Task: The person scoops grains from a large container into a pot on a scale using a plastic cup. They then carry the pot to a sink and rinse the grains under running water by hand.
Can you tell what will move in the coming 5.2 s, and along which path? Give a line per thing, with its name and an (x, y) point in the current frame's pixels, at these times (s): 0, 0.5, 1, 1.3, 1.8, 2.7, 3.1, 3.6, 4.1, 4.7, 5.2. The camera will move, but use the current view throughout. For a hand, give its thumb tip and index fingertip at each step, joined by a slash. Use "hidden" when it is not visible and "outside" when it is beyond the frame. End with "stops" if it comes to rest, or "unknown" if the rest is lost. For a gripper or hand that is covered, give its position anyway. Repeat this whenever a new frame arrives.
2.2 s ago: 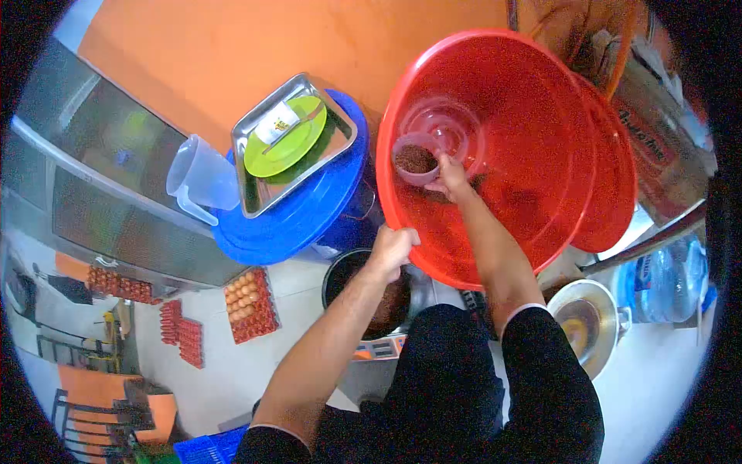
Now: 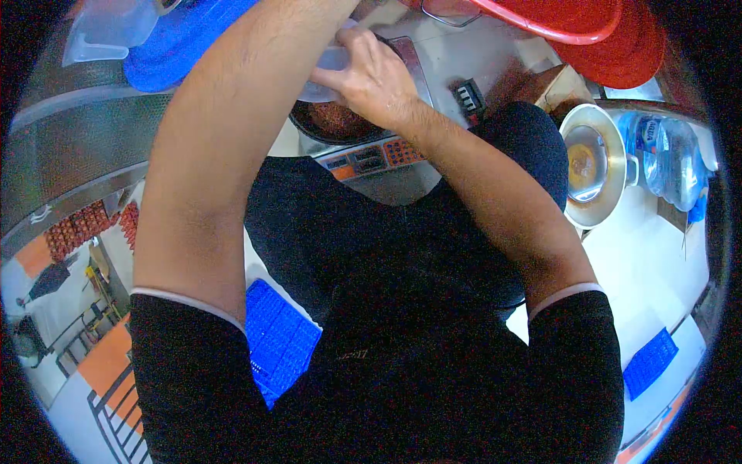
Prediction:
large red plastic bucket: hidden (519, 7) outside outside outside outside outside outside outside outside (522, 14)
clear plastic cup: hidden (350, 60) (584, 62) outside outside outside outside outside (484, 50) (384, 60) (347, 90)

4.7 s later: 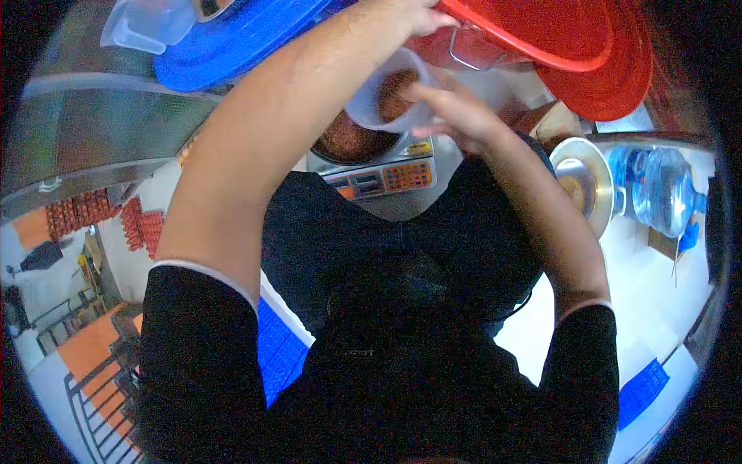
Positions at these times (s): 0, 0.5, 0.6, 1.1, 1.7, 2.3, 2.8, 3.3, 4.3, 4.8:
large red plastic bucket: (510, 29) (514, 54) (511, 54) (523, 58) (511, 42) (508, 14) (511, 28) (511, 24) (500, 16) (478, 14)
clear plastic cup: (388, 93) (355, 116) (350, 120) (372, 128) (405, 142) (566, 30) (534, 24) (515, 20) (493, 25) (493, 25)
left hand: outside (439, 4)/(443, 0) (445, 5)/(448, 2) (438, 11)/(442, 6) (421, 21)/(418, 4) (417, 60)/(405, 36) (431, 98)/(422, 83) (439, 101)/(429, 89) (432, 97)/(423, 85) (428, 104)/(423, 92)
right hand: (401, 93)/(403, 75) (358, 110)/(331, 103) (353, 113)/(327, 105) (344, 108)/(336, 83) (426, 127)/(428, 107) (584, 41)/(588, 34) (538, 37)/(528, 16) (503, 22)/(506, 12) (457, 33)/(472, 16) (435, 26)/(438, 19)

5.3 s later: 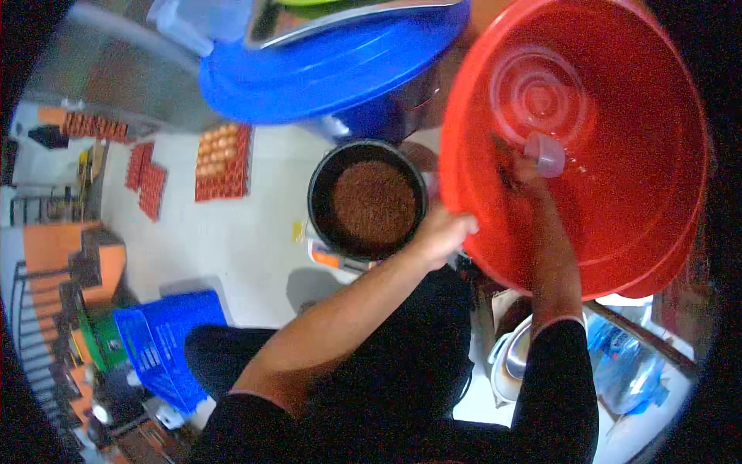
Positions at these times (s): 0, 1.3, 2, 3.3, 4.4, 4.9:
large red plastic bucket: (570, 145) (561, 141) (557, 139) (575, 127) (571, 148) (571, 148)
left hand: (475, 227)/(476, 210) (539, 191)/(543, 193) (553, 187)/(556, 198) (530, 212)/(520, 204) (374, 212)/(391, 205) (360, 204)/(378, 206)
right hand: (511, 152)/(511, 151) (343, 181)/(351, 178) (340, 197)/(342, 191) (356, 192)/(333, 165) (362, 169)/(366, 153) (366, 197)/(375, 203)

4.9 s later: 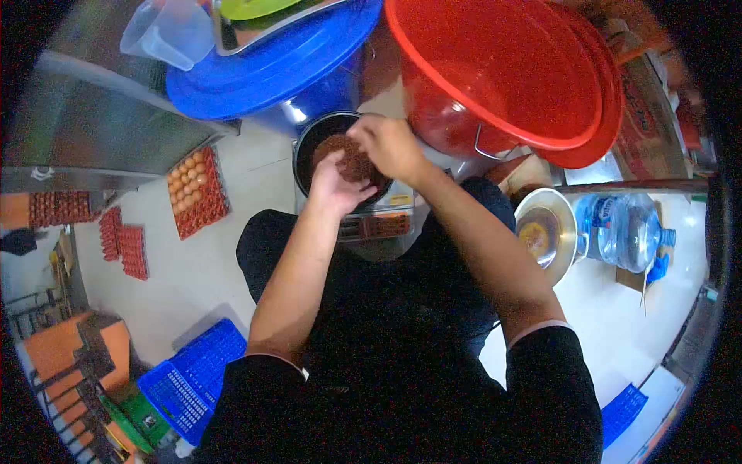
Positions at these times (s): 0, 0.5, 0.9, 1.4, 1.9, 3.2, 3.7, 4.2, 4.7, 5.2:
red bucket lid: (603, 104) (603, 104) (603, 104) (601, 82) (617, 73) (442, 18) (448, 6) outside outside hidden
black cooking pot: (343, 160) (343, 160) (343, 160) (343, 160) (343, 160) (343, 160) (347, 161) (242, 286) hidden hidden
left hand: (342, 151)/(357, 152) (331, 165)/(329, 142) (305, 170)/(297, 150) (297, 179)/(291, 163) (366, 158)/(362, 129) (404, 78)/(388, 72) (316, 187)/(314, 179) (223, 320)/(226, 307) unknown
right hand: (351, 130)/(358, 137) (399, 131)/(392, 105) (627, 87)/(642, 86) (629, 97)/(637, 96) unknown

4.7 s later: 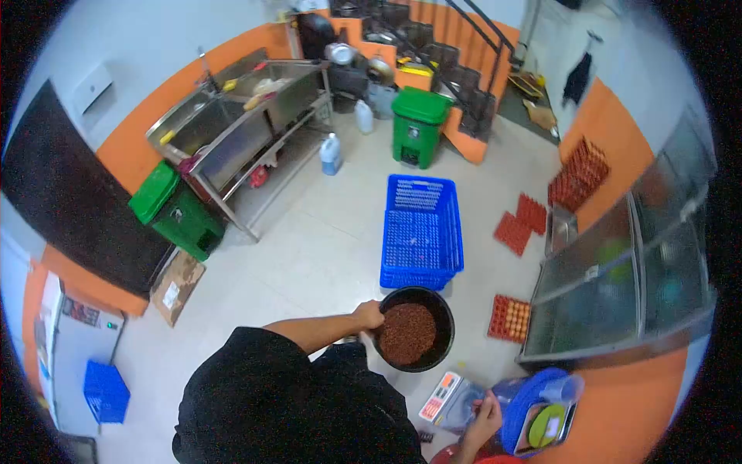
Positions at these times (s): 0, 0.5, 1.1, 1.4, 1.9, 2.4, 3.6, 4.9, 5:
black cooking pot: (413, 329) (276, 246) (212, 151) (200, 127) (226, 135) (237, 142) (220, 128) stops
left hand: (381, 317)/(382, 315) (246, 255)/(252, 255) (198, 166)/(199, 165) (190, 138)/(190, 139) (217, 140)/(217, 144) (229, 147)/(226, 151) (177, 131)/(175, 127) (183, 144)/(174, 141) (183, 144)/(174, 142)
right hand: (486, 398)/(483, 393) (318, 209)/(334, 200) (343, 107)/(352, 100) (254, 73)/(259, 63) (268, 83)/(276, 76) (245, 91)/(250, 86) (226, 112)/(227, 110) (224, 138)/(224, 133) (221, 137)/(218, 133)

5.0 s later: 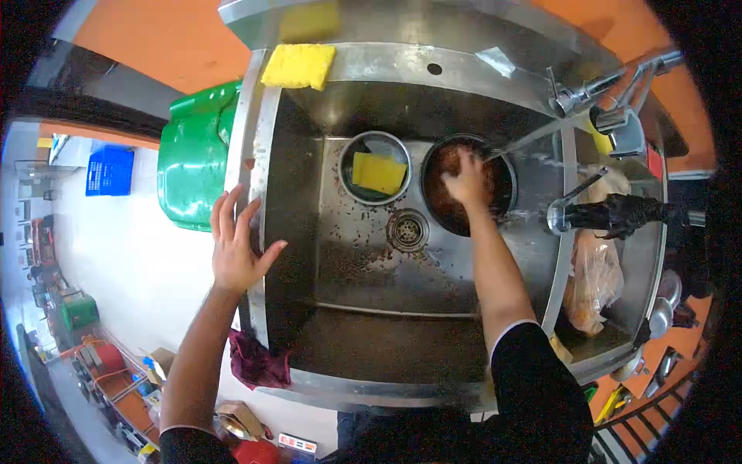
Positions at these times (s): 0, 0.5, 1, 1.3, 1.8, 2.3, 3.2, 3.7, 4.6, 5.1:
left hand: (281, 241)/(255, 200) (278, 236)/(251, 198) (276, 237)/(254, 204) (438, 312)/(436, 292) (479, 364)/(493, 347) (462, 358)/(461, 344) (464, 363)/(464, 349) (473, 339)/(481, 316) (479, 346)/(486, 326) (456, 207)/(443, 196)
right hand: (447, 182)/(459, 153) (439, 205)/(457, 177) (447, 193)/(460, 168) (439, 187)/(442, 158) (463, 167)/(470, 155) (443, 198)/(444, 169) (446, 187)/(454, 157) (456, 177)/(465, 157) (460, 186)/(474, 168) (483, 153)/(475, 166)

